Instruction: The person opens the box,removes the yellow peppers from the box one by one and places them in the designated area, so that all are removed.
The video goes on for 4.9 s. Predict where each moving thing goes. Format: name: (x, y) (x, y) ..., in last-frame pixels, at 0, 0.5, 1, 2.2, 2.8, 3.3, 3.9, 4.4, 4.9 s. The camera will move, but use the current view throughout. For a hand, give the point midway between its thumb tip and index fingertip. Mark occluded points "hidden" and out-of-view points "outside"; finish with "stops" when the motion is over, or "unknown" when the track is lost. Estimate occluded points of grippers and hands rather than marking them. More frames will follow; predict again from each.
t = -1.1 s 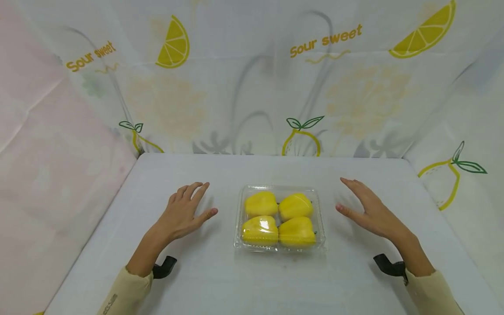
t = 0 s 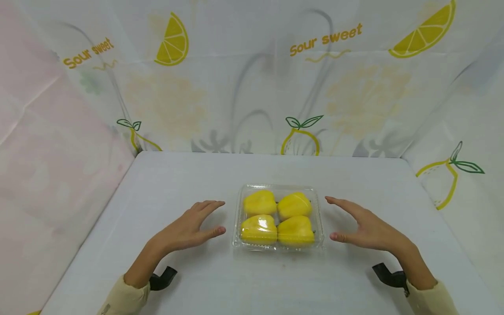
left hand: (220, 217) (223, 226) (226, 232) (229, 234) stops
right hand: (326, 217) (320, 225) (318, 228) (316, 229) (316, 229) (316, 230) (315, 230) (315, 230) (319, 242)

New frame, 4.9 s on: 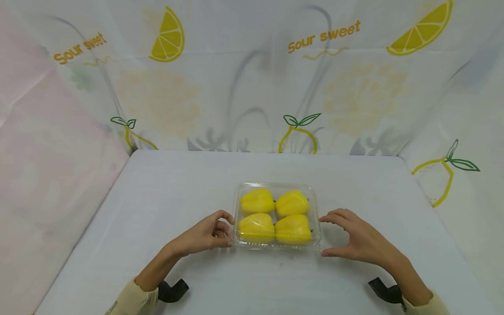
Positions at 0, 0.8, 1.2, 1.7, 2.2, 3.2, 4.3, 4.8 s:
clear plastic clamshell box: (276, 216) (276, 216) (276, 215) (275, 215) (277, 213) (276, 204) stops
right hand: (318, 241) (318, 251) (320, 248) (319, 244) (330, 233) (324, 165) (307, 168) (305, 173)

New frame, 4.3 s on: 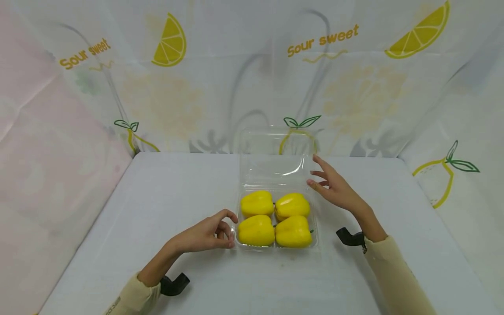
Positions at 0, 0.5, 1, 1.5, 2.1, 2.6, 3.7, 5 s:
right hand: (307, 169) (305, 175) (304, 179) (303, 183) (307, 184) (311, 193) (314, 218) (312, 224)

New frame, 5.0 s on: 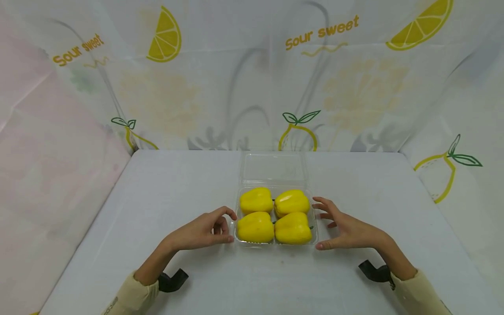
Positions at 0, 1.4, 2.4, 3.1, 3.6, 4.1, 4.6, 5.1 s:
yellow bell pepper: (256, 227) (256, 227) (256, 227) (256, 225) (255, 224) (253, 223) (248, 219) (238, 210)
left hand: (231, 231) (250, 228) (252, 228) (252, 225) (249, 223) (245, 220) (240, 217) (229, 209)

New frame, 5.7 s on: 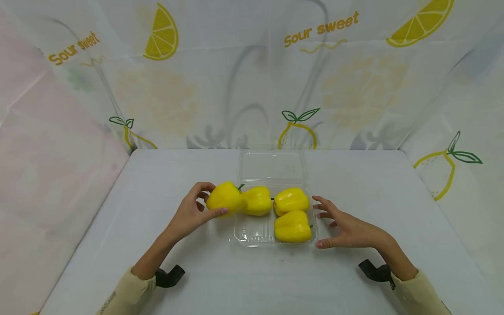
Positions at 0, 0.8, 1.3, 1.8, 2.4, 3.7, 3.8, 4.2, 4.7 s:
yellow bell pepper: (226, 199) (218, 196) (214, 198) stops
left hand: (216, 200) (207, 196) (204, 199) (203, 200) (205, 203) (212, 207) (214, 207) (228, 213) (240, 218)

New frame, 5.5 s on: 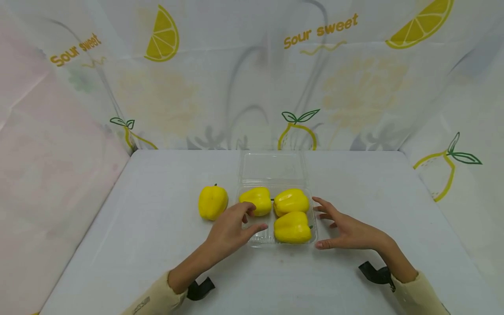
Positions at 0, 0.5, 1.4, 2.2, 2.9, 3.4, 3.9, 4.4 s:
yellow bell pepper: (293, 227) (293, 227) (293, 227) (293, 227) (292, 227) (293, 226) (289, 225) (282, 223)
left hand: (256, 221) (264, 222) (276, 229) (282, 229) (285, 229) (286, 228) (281, 227) (274, 225)

